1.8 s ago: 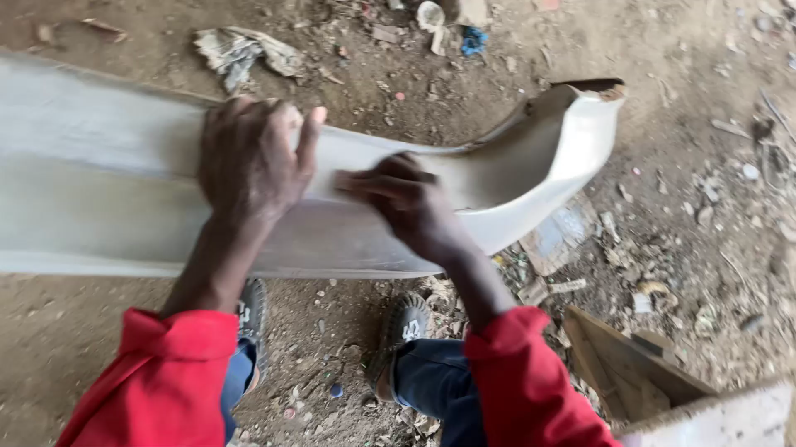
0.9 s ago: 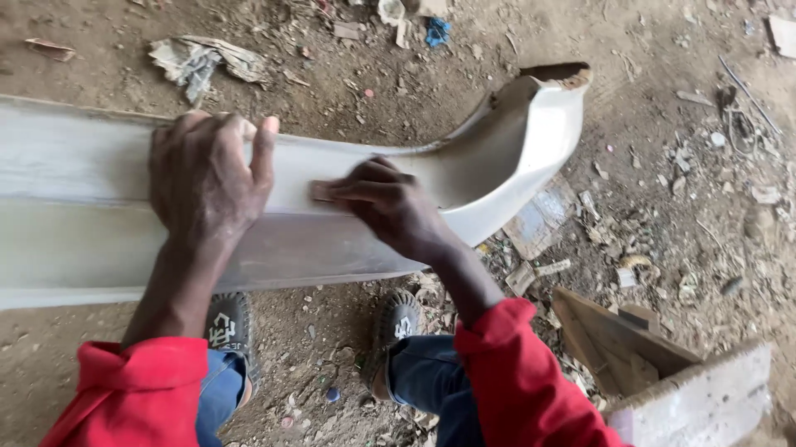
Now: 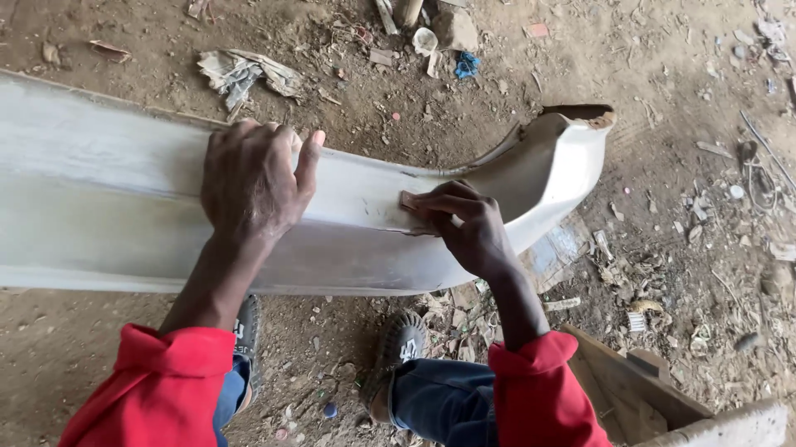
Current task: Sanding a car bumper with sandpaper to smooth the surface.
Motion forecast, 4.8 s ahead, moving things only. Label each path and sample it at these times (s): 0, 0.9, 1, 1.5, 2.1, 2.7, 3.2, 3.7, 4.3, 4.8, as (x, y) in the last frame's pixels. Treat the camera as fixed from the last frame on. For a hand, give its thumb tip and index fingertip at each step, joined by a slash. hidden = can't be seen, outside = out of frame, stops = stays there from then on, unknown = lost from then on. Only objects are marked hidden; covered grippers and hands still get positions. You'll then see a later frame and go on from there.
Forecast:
small folded brown sandpaper: (409, 201) (327, 199) (338, 202) (332, 204) (365, 202) (384, 206) (387, 208) (339, 199) (341, 206) (345, 209)
right hand: (426, 210)/(414, 208) (344, 209)/(330, 208) (355, 212)/(344, 209) (345, 213)/(336, 211) (371, 213)/(364, 209) (393, 218)/(387, 214) (397, 222)/(389, 208) (352, 209)/(341, 202) (354, 220)/(346, 214) (358, 226)/(340, 211)

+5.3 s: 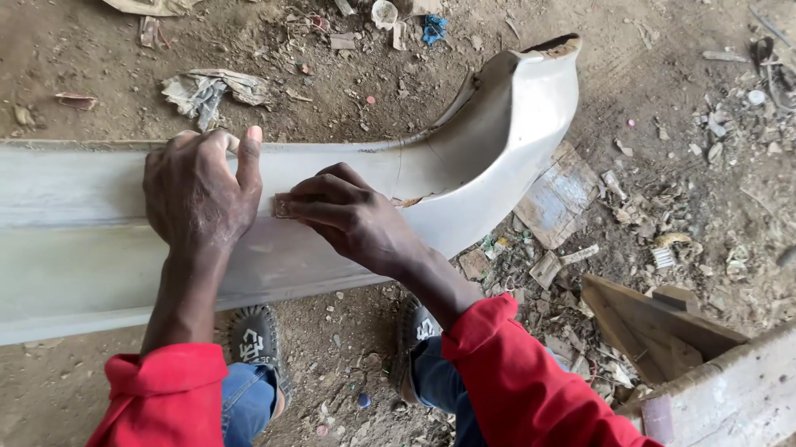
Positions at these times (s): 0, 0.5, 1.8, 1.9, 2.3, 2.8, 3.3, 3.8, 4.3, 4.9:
small folded brown sandpaper: (282, 206) (364, 201) (351, 207) (330, 206) (321, 211) (264, 217) (283, 214) (344, 211) (337, 206) (308, 210)
left hand: (253, 131)/(232, 155) (253, 130)/(234, 159) (242, 131)/(232, 159) (242, 132)/(229, 159) (242, 131)/(229, 162) (240, 133)/(227, 148) (239, 134)/(229, 153) (241, 139)/(230, 155) (240, 136)/(229, 151) (244, 145)/(235, 152)
right hand: (295, 219)/(274, 207) (374, 214)/(360, 201) (358, 217)/(345, 204) (340, 221)/(326, 202) (337, 227)/(325, 204) (275, 233)/(258, 208) (309, 224)/(281, 206) (353, 220)/(342, 216) (350, 217)/(331, 211) (330, 227)/(300, 210)

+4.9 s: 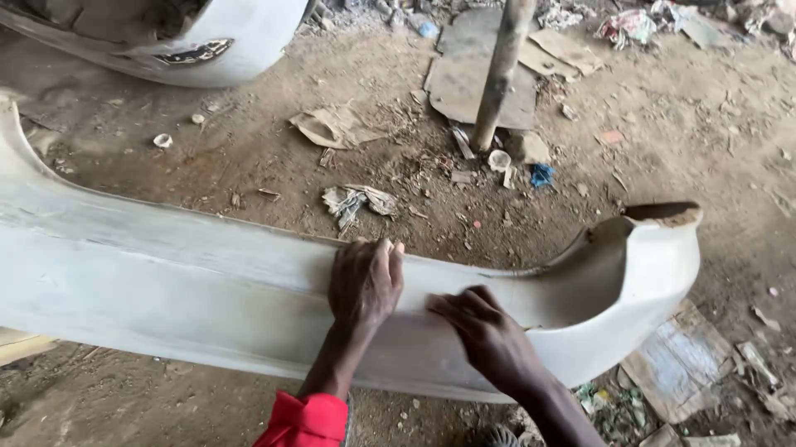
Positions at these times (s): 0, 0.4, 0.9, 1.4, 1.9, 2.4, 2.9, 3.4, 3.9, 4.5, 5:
small folded brown sandpaper: (435, 303) (421, 305) (470, 317) (404, 308) (406, 297) (413, 268) (413, 265) (412, 273) (417, 284) (432, 272) (469, 282)
right hand: (449, 321)/(429, 302) (440, 319)/(413, 305) (486, 332)/(465, 316) (414, 328)/(402, 302) (416, 310)/(404, 292) (417, 273)/(416, 268) (415, 270)/(411, 266) (416, 281)/(412, 276) (425, 291)/(418, 282) (437, 276)/(427, 273) (481, 288)/(460, 278)

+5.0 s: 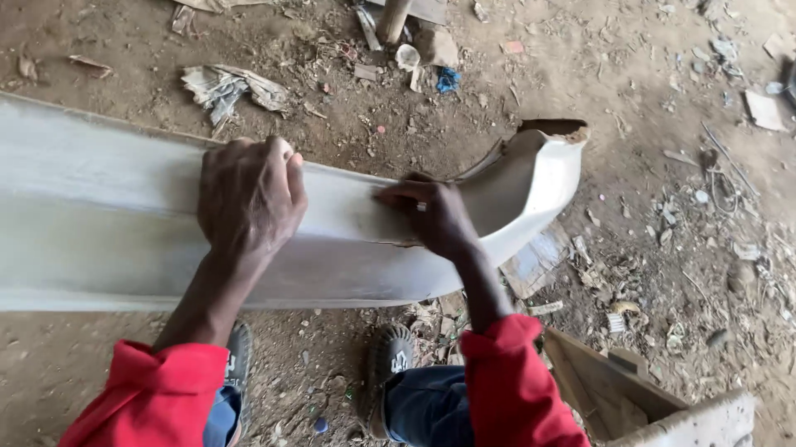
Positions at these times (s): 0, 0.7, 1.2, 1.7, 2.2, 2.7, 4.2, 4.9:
small folded brown sandpaper: (383, 196) (341, 190) (389, 199) (362, 201) (315, 194) (343, 195) (315, 185) (318, 187)
right hand: (396, 203)/(374, 192) (348, 197)/(332, 189) (397, 208)/(385, 207) (368, 205)/(355, 205) (326, 202)/(313, 199) (352, 201)/(340, 200) (323, 191)/(315, 189) (328, 190)/(315, 187)

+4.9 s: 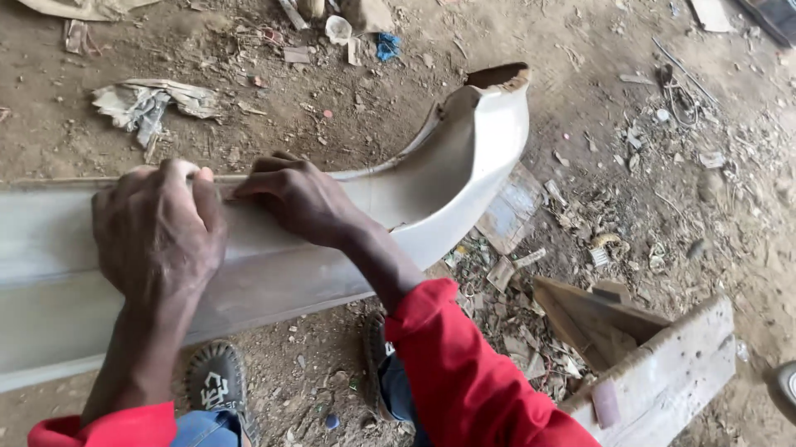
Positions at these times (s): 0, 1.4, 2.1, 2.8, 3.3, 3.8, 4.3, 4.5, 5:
small folded brown sandpaper: (233, 194) (249, 192) (250, 196) (247, 197) (287, 194) (333, 193) (253, 203) (342, 191) (238, 211)
right hand: (245, 195)/(231, 194) (264, 200)/(254, 202) (273, 200)/(258, 201) (263, 200)/(244, 199) (300, 199)/(288, 199) (341, 198)/(328, 199) (267, 207)/(249, 206) (356, 197)/(344, 197) (256, 218)/(239, 219)

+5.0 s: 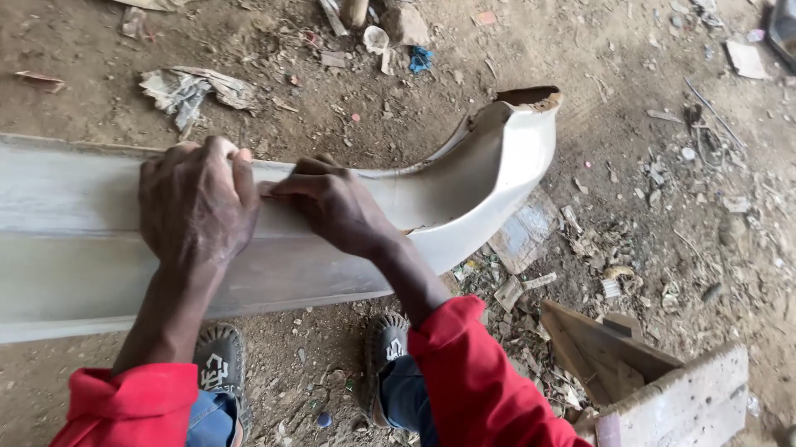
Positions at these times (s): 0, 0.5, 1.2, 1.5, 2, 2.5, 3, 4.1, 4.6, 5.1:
small folded brown sandpaper: (267, 189) (282, 186) (285, 201) (350, 205) (274, 205) (344, 215) (386, 221) (347, 212) (359, 197) (366, 189)
right hand: (283, 198)/(268, 196) (296, 190)/(282, 191) (297, 206)/(280, 201) (354, 209)/(340, 203) (292, 214)/(277, 212) (354, 221)/(343, 222) (397, 230)/(384, 217) (367, 223)/(356, 206) (373, 215)/(375, 188) (384, 208)/(372, 188)

